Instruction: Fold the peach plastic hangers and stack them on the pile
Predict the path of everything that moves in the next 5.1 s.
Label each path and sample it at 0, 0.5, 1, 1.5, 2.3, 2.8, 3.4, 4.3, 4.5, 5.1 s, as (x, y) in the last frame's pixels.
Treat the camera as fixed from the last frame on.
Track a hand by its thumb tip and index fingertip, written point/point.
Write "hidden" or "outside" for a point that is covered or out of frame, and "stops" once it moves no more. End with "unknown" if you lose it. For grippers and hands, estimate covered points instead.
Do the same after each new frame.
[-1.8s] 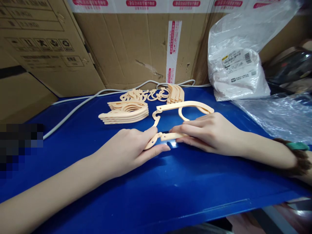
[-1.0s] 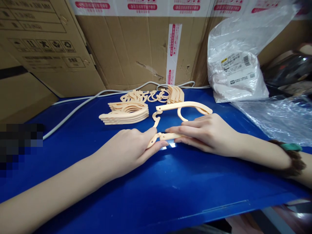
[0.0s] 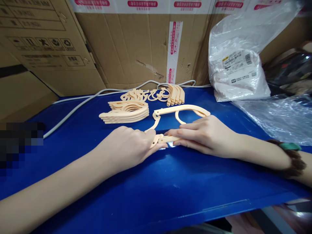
peach plastic folding hanger: (183, 122) (182, 124) (180, 126) (181, 125) (181, 128) (181, 128) (179, 128) (174, 130) (175, 130) (180, 138)
left hand: (163, 145)/(146, 141) (162, 142)/(144, 140) (161, 142)/(144, 142) (160, 142)/(151, 138) (157, 148)/(143, 153) (155, 149)/(142, 157) (156, 147)/(140, 158) (154, 143)/(135, 155) (156, 143)/(140, 151) (157, 160)/(154, 158)
right hand: (177, 143)/(164, 135) (176, 143)/(166, 138) (175, 144)/(167, 144) (177, 144)/(168, 141) (176, 147)/(166, 142) (176, 147)/(166, 142) (177, 146)/(172, 140) (179, 125)/(177, 127) stops

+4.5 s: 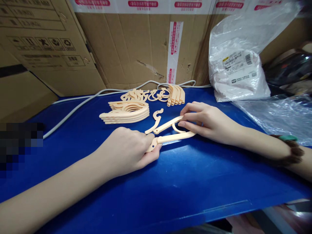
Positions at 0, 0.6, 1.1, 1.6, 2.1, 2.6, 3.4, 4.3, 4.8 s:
peach plastic folding hanger: (176, 131) (181, 139) (181, 136) (181, 133) (181, 135) (180, 135) (180, 132) (180, 131) (176, 135)
left hand: (157, 144)/(141, 151) (159, 161)/(155, 158) (155, 156)/(154, 160) (151, 141)/(163, 146) (152, 137)/(167, 135) (145, 136)/(171, 137) (166, 149)/(174, 143) (160, 147)/(175, 142) (161, 141)/(173, 136)
right hand: (180, 125)/(179, 128) (181, 124)/(178, 126) (182, 122)/(181, 125) (183, 120)/(181, 122) (183, 121)/(181, 122) (182, 123)/(179, 122) (181, 123)/(179, 119) (180, 125)/(178, 122) (179, 136)/(174, 132)

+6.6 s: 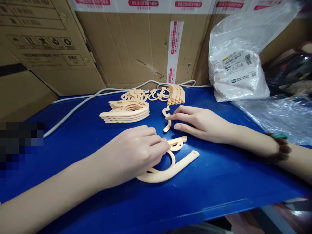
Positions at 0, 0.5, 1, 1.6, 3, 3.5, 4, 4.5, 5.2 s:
peach plastic folding hanger: (167, 161) (159, 143) (153, 138) (157, 137) (168, 133) (171, 134) (176, 133) stops
peach plastic hanger hook piece: (167, 120) (188, 124) (201, 133) (190, 125) (203, 113) (196, 126) (198, 131) (201, 132) (196, 132)
left hand: (166, 151)/(165, 152) (156, 136)/(156, 137) (147, 127)/(148, 128) (172, 157)/(168, 146) (180, 147)/(174, 148) (181, 141)/(173, 145) (181, 140)/(173, 145) (183, 143)/(176, 146) (180, 143)/(182, 145)
right hand: (176, 128)/(166, 122) (180, 120)/(187, 125) (182, 128)/(195, 124) (191, 125)/(188, 127) (203, 119)/(204, 120) (196, 127)/(200, 134) (196, 132)/(208, 142) (191, 139)/(201, 147) (193, 140)/(198, 142)

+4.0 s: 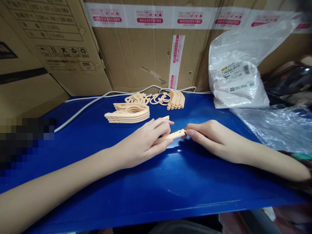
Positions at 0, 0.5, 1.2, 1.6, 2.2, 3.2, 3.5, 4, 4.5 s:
peach plastic hanger hook piece: (187, 133) (189, 134) (186, 134) (185, 135) (187, 137) (191, 139) (192, 140) (192, 141) (192, 142)
left hand: (172, 140)/(165, 144) (173, 143)/(168, 145) (171, 142)/(174, 145) (172, 142)/(171, 147) (172, 144)/(176, 146) (172, 144)/(175, 146) (172, 146)/(174, 149) (171, 146)/(169, 151) (172, 147)/(169, 152)
right hand: (185, 133)/(196, 144) (180, 140)/(190, 148) (183, 141)/(189, 144) (183, 139)/(190, 141) (183, 140)/(192, 143) (184, 141)/(195, 146) (182, 144)/(196, 145) (182, 145)/(198, 148) (181, 146)/(198, 148)

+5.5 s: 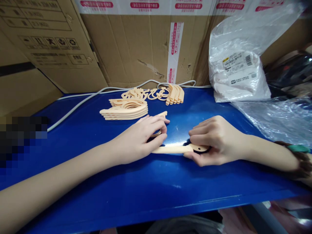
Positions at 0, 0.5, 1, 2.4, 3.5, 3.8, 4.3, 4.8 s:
peach plastic folding hanger: (167, 144) (164, 144) (163, 142) (163, 138) (164, 138) (174, 138) (171, 136) (175, 129)
left hand: (167, 136)/(166, 140) (164, 132)/(166, 121) (162, 130)/(165, 121) (162, 135)/(168, 124) (158, 127)/(169, 120) (158, 134)/(172, 119) (171, 151)/(172, 118) (173, 149)/(175, 107)
right hand: (186, 154)/(208, 153) (191, 173)/(200, 154) (189, 141)/(192, 137) (184, 149)/(173, 145) (183, 131)/(175, 126) (181, 134)/(174, 121) (180, 144)/(167, 120) (183, 121)/(193, 130)

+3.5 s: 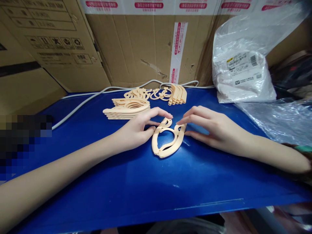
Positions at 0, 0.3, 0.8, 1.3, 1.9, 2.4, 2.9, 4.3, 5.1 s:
peach plastic folding hanger: (167, 138) (177, 138) (174, 136) (179, 129) (177, 129) (134, 92) (129, 101) stops
left hand: (161, 127)/(172, 120) (162, 134)/(175, 119) (174, 152)/(176, 118) (177, 149)/(179, 107) (175, 149)/(174, 112) (134, 103)/(133, 79) (128, 109)/(129, 91) (129, 110)/(130, 92) (116, 99)/(119, 95)
right hand: (187, 132)/(179, 126) (185, 134)/(178, 121) (184, 144)/(171, 120) (187, 122)/(197, 131) (189, 119)/(195, 130) (188, 124)/(180, 117) (188, 128)/(182, 125) stops

